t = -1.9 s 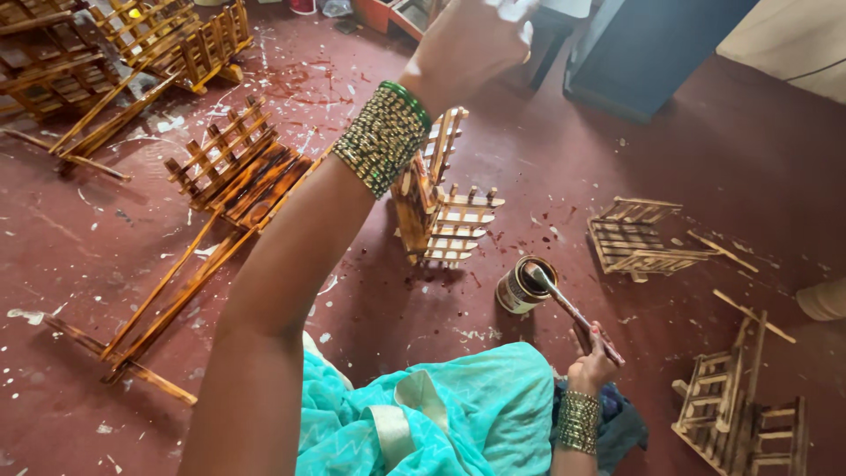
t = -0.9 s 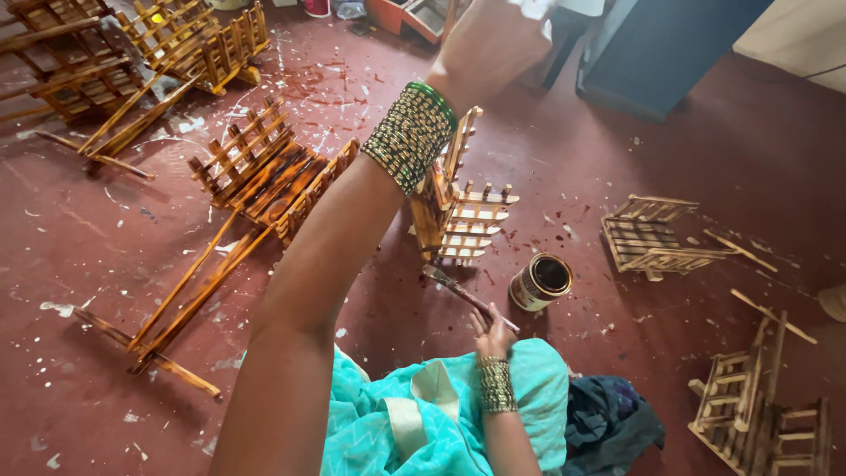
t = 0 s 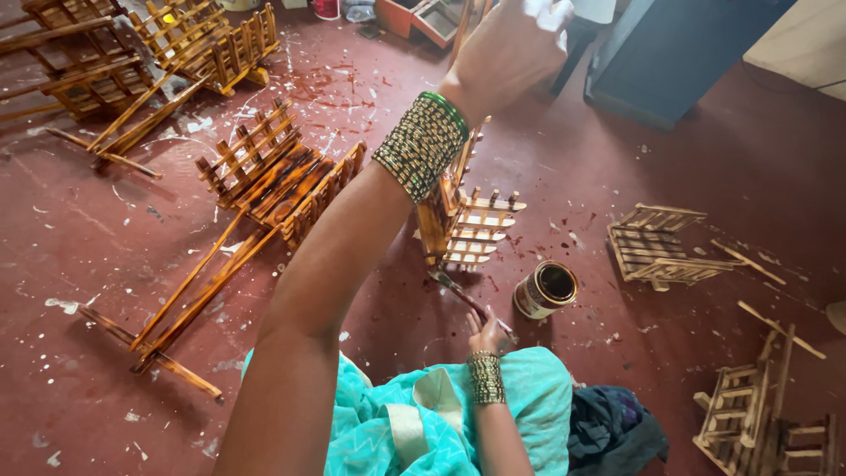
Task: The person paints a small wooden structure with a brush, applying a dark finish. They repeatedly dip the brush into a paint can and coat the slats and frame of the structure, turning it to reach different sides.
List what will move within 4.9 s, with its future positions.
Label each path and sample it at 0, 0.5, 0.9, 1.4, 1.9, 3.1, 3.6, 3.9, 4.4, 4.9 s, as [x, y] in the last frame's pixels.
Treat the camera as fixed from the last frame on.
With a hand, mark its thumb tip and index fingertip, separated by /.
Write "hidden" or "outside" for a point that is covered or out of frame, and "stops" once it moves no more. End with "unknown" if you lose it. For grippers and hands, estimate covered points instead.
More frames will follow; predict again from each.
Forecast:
long-handled paintbrush: [472, 303] [487, 300] [474, 291] [475, 294] [468, 294] hidden hidden hidden [455, 188] [452, 159]
miniature slatted wooden cart: [453, 205] [458, 204] [458, 203] [459, 204] [459, 204] [472, 215] [470, 216] [466, 213] [449, 192] [436, 193]
left hand: [537, 47]/[530, 49] [538, 46]/[533, 45] [534, 46]/[531, 46] [537, 44]/[534, 43] [544, 42]/[544, 41] [580, 51]/[577, 47] [579, 53]/[575, 48] [567, 49]/[565, 45] [547, 51]/[538, 50] [538, 39]/[530, 41]
right hand: [493, 293]/[487, 298] [503, 307]/[504, 300] [486, 308]/[490, 297] [486, 310]/[491, 299] [471, 315]/[475, 299] [377, 285]/[365, 275] [389, 345]/[378, 337] [393, 286]/[385, 274] [447, 236]/[450, 219] [444, 178]/[447, 157]

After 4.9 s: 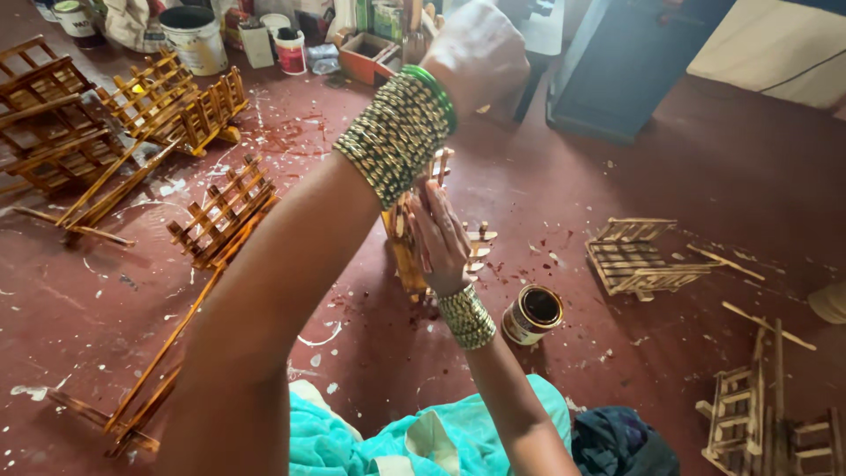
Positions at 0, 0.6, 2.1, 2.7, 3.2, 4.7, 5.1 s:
long-handled paintbrush: [423, 198] [439, 152] [436, 156] [442, 146] [470, 184] [487, 147] [496, 154]
miniature slatted wooden cart: [412, 231] [416, 204] [413, 199] [414, 196] [432, 239] [429, 227] [429, 227]
left hand: [491, 77]/[484, 79] [522, 103]/[507, 85] [522, 94]/[503, 80] [523, 93]/[503, 76] [514, 89]/[509, 86] [487, 94]/[478, 73] [480, 86]/[471, 70]
right hand: [418, 217]/[418, 197] [433, 235]/[432, 216] [422, 223]/[419, 202] [424, 225]/[425, 216] [476, 200]/[475, 177] [481, 161]/[483, 138] [518, 163]/[520, 150]

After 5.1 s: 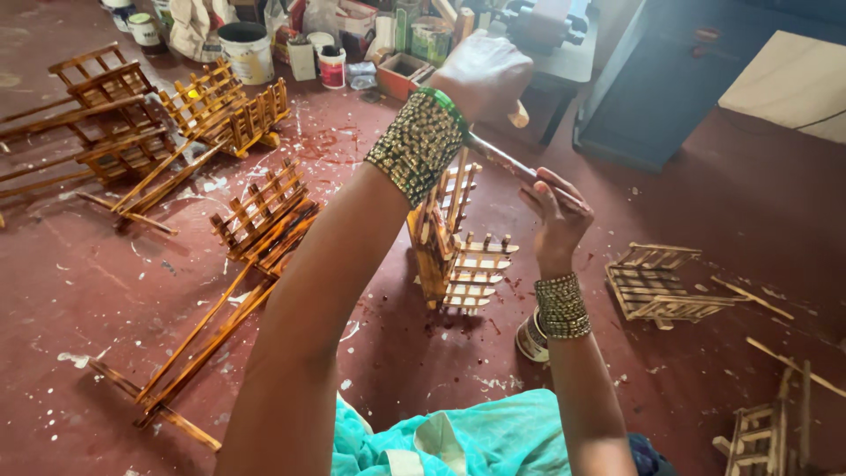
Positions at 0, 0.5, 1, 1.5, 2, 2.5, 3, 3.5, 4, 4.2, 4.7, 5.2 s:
long-handled paintbrush: [520, 169] [524, 180] [513, 188] [608, 293] [572, 324] [567, 326] [562, 319] stops
miniature slatted wooden cart: [449, 235] [450, 236] [449, 236] [454, 235] [460, 234] [462, 234] [458, 233] [462, 235] [463, 238] [463, 238] [464, 241] [465, 250]
open can of dark varnish: [531, 338] [531, 338] [531, 338] [531, 338] [531, 338] [531, 338] [531, 338] [541, 326] [539, 328] [531, 325] [518, 323] [520, 323]
left hand: [508, 105]/[501, 90] [498, 104]/[493, 92] [492, 99]/[490, 88] [490, 115]/[500, 99] [485, 140]/[499, 97] [473, 147]/[502, 100] [468, 147]/[494, 101] [469, 150]/[495, 100] [482, 152]/[508, 103] [482, 151]/[507, 102] [482, 151]/[510, 101] [488, 141]/[508, 99]
right hand: [540, 180]/[543, 168] [520, 192]/[531, 176] [511, 202]/[519, 185] [606, 316]/[613, 303] [560, 322]/[583, 303] [551, 329]/[591, 314] [636, 353]/[611, 326] [559, 328]/[570, 321] [553, 324]/[556, 322] [556, 319]/[557, 316] [543, 312]/[547, 308] [556, 322]/[561, 317]

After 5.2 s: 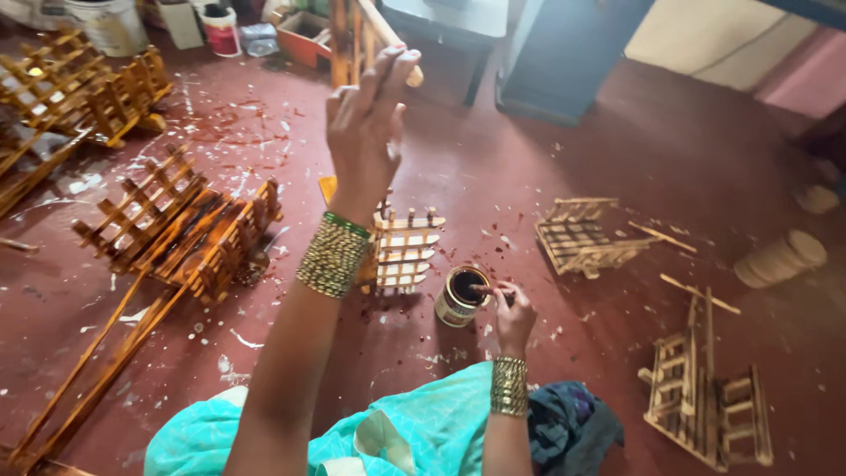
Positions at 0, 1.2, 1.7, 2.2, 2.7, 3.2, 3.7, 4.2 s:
long-handled paintbrush: [490, 291] [505, 317] [508, 323] [507, 320] [521, 329] [524, 333] [531, 330] [494, 344]
left hand: [397, 106]/[410, 54] [401, 61]/[396, 48] [404, 54]/[396, 51] [411, 54]/[400, 54] [404, 58]/[390, 51] [400, 58]/[388, 52] [403, 57]/[391, 50] [403, 57]/[381, 59]
right hand: [497, 288]/[501, 282] [522, 310]/[530, 304] [521, 313]/[528, 306] [535, 318]/[536, 311] [555, 329]/[556, 322] [566, 339]/[560, 331] [558, 334]/[567, 327] [516, 350]/[508, 344]

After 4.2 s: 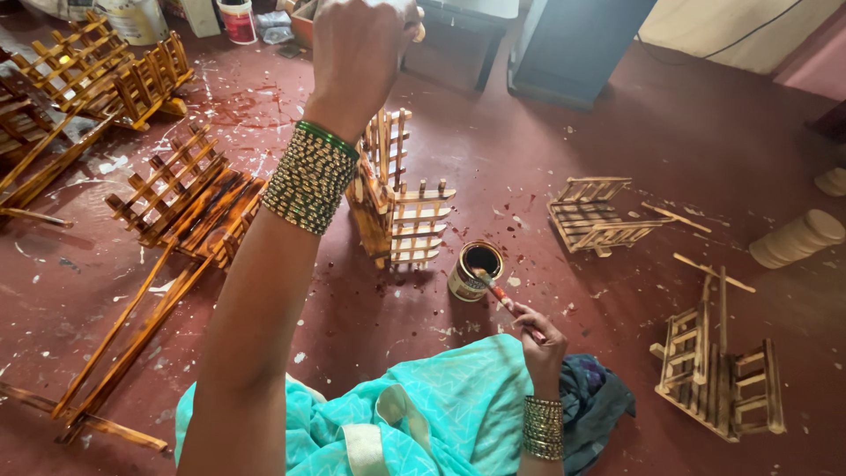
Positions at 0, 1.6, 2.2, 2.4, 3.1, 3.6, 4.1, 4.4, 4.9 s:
long-handled paintbrush: [506, 303] [412, 156] [380, 125] [377, 128] [370, 143] [376, 142] [368, 161] [370, 173] [424, 159]
miniature slatted wooden cart: [393, 196] [388, 194] [373, 199] [371, 199] [392, 185] [397, 186] [396, 189] [396, 190] [390, 194]
left hand: [419, 29]/[398, 32] outside outside outside outside outside [425, 0]/outside [428, 3]/outside [433, 2]/outside
right hand: [527, 326]/[519, 319] [425, 226]/[428, 209] [376, 147]/[373, 122] [375, 166]/[374, 144] [375, 195]/[368, 172] [382, 197]/[381, 176] [376, 224]/[370, 200] [378, 228]/[377, 208] [448, 188]/[449, 177]

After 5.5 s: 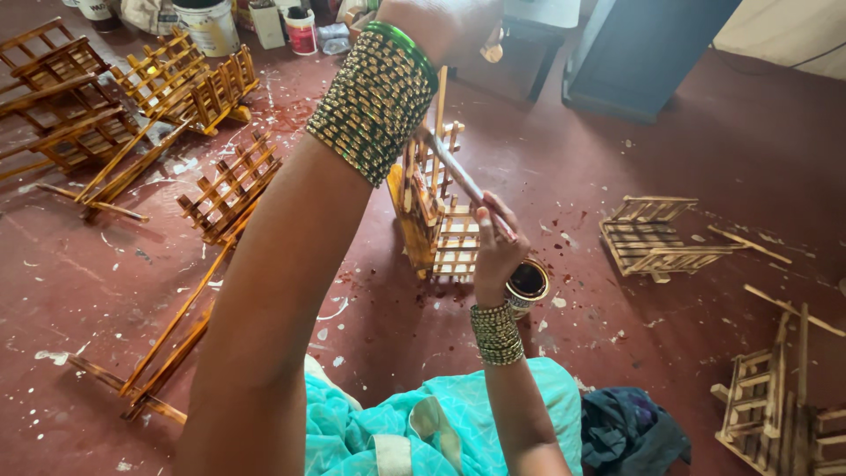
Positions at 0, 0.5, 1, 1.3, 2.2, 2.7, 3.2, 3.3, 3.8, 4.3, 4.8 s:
long-handled paintbrush: [467, 182] [441, 205] [419, 188] [411, 218] [453, 150] [417, 210] [416, 228] [415, 238] [419, 218] [413, 251] [409, 246]
left hand: [487, 22]/[477, 8] [491, 22]/[481, 8] [488, 22]/[480, 6] [493, 27]/[483, 13] [497, 41]/[488, 30] [494, 41]/[485, 32] [497, 40]/[485, 32] [497, 40]/[488, 33] [508, 39]/[490, 37] [501, 42]/[485, 39] [496, 46]/[483, 42]
right hand: [482, 210]/[490, 194] [458, 231]/[464, 214] [420, 244]/[417, 225] [412, 267]/[409, 249] [459, 186]/[457, 168] [423, 259]/[416, 243] [434, 254]/[429, 238] [427, 260]/[420, 245] [424, 260]/[420, 241] [416, 290]/[411, 273] [409, 275]/[406, 260]

